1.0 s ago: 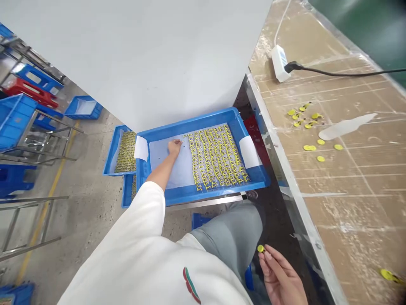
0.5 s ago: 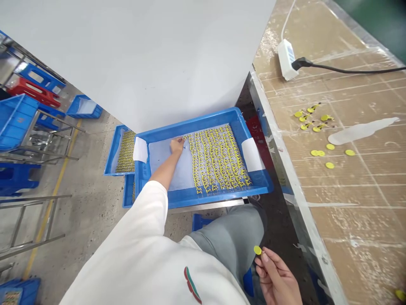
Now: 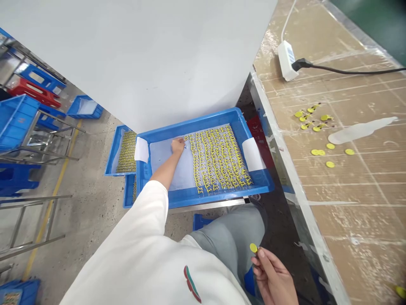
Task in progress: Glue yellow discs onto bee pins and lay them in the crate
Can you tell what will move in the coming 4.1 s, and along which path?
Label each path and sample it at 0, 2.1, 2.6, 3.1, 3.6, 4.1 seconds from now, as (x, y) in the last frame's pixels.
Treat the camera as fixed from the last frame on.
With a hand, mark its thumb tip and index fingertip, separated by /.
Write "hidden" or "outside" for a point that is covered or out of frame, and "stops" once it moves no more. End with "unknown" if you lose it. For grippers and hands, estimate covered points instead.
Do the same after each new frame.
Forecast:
yellow bee pin: (254, 247) (185, 144) stops
bunch of yellow bee pins: (402, 291) hidden hidden hidden (226, 219) (229, 217)
left hand: (186, 138)/(183, 137) (186, 141)/(183, 140) (187, 138)/(184, 138) (204, 167)/(204, 159) (223, 212)/(225, 202) (209, 186)/(209, 180)

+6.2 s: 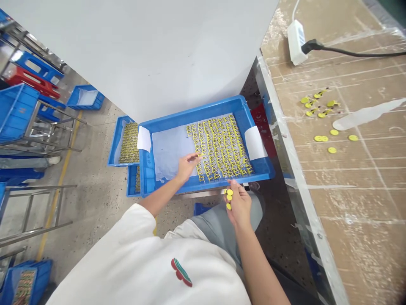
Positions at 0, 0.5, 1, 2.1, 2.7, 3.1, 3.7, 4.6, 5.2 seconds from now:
bunch of yellow bee pins: (228, 197) (243, 216) (239, 215) (232, 197) (239, 202) (244, 208) (252, 218) (250, 218) (238, 200)
yellow bee pin: (199, 156) (189, 137) (189, 137) (191, 137) (191, 137) hidden hidden hidden hidden
yellow bee pin: hidden hidden hidden (227, 189) (227, 191) (206, 169) (186, 143) (188, 140) (191, 139)
left hand: (202, 157)/(200, 154) (190, 137)/(187, 136) (190, 135)/(188, 134) (228, 195)/(227, 187) (225, 193)/(224, 186) (205, 165)/(205, 164) (189, 142)/(187, 140) (191, 141)/(188, 140) (215, 172)/(216, 167)
right hand: (233, 180)/(227, 182) (249, 200)/(242, 202) (244, 198)/(238, 200) (236, 178)/(232, 180) (245, 183)/(237, 183) (247, 188)/(243, 190) (255, 200)/(253, 202) (254, 200)/(251, 202) (241, 184)/(240, 190)

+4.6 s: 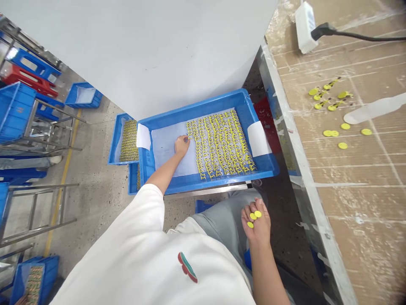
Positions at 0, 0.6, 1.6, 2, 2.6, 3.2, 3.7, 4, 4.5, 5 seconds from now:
bunch of yellow bee pins: (254, 218) (241, 200) (236, 202) (239, 205) (226, 198) hidden hidden hidden hidden hidden
yellow bee pin: hidden (219, 169) (194, 146) (189, 140) (190, 140) (190, 140) hidden hidden hidden hidden
yellow bee pin: hidden hidden hidden hidden hidden (216, 193) (207, 185) (189, 148) (189, 142) (188, 143)
yellow bee pin: hidden hidden hidden hidden hidden hidden (227, 210) (239, 228) (242, 241) (240, 240)
left hand: (191, 138)/(189, 137) (216, 170)/(218, 165) (195, 148)/(194, 145) (189, 142)/(188, 138) (216, 190)/(217, 180) (219, 200)/(224, 195) (210, 187)/(209, 181) (192, 149)/(191, 145) (190, 146)/(189, 140) (190, 146)/(187, 139)
right hand: (258, 199)/(254, 201) (244, 183)/(242, 189) (242, 182)/(234, 185) (244, 184)/(237, 188) (233, 177)/(226, 181) (225, 178)/(219, 185) (224, 179)/(220, 185) (240, 197)/(236, 200) (244, 210)/(240, 212) (241, 209)/(237, 211)

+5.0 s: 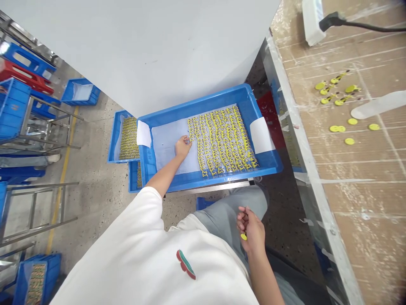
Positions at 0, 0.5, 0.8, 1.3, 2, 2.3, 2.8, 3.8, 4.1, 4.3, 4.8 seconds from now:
yellow bee pin: (244, 236) (244, 219) (240, 207) (233, 200) (219, 181) (190, 150) (191, 143) hidden hidden hidden hidden
left hand: (191, 143)/(188, 136) (224, 189)/(226, 179) (243, 214)/(239, 202) (233, 196)/(235, 197) (220, 186)/(219, 179) (194, 151)/(192, 149) (193, 141)/(191, 140) unknown
right hand: (245, 206)/(240, 208) (257, 191)/(245, 193) (278, 189)/(252, 183) (246, 192)/(242, 184) (226, 184)/(227, 179) (236, 196)/(232, 192) (251, 217)/(246, 213) unknown

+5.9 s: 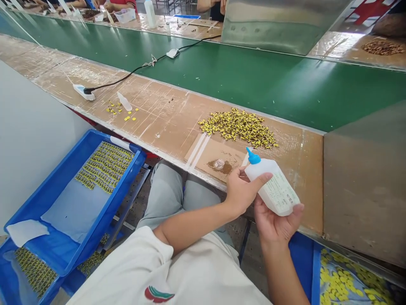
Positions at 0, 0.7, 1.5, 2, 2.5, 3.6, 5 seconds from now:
white glue bottle with blue nozzle: (271, 185) (272, 173) (261, 172) (261, 172) (260, 172) (266, 169) (327, 148)
left hand: (274, 175)/(257, 169) (276, 180)/(256, 170) (252, 172)/(252, 175) (248, 172)/(249, 177) (246, 173)/(248, 177) (280, 185)/(266, 170) unknown
right hand: (299, 202)/(285, 184) (291, 183)/(279, 173) (280, 179)/(272, 175) (275, 176)/(271, 174) (273, 175)/(272, 173) (291, 180)/(280, 171) (295, 155)/(329, 158)

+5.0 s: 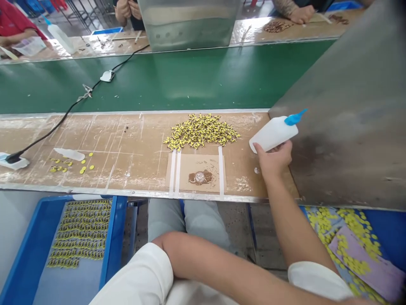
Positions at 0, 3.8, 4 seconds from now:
white glue bottle with blue nozzle: (275, 133) (282, 136) (282, 136)

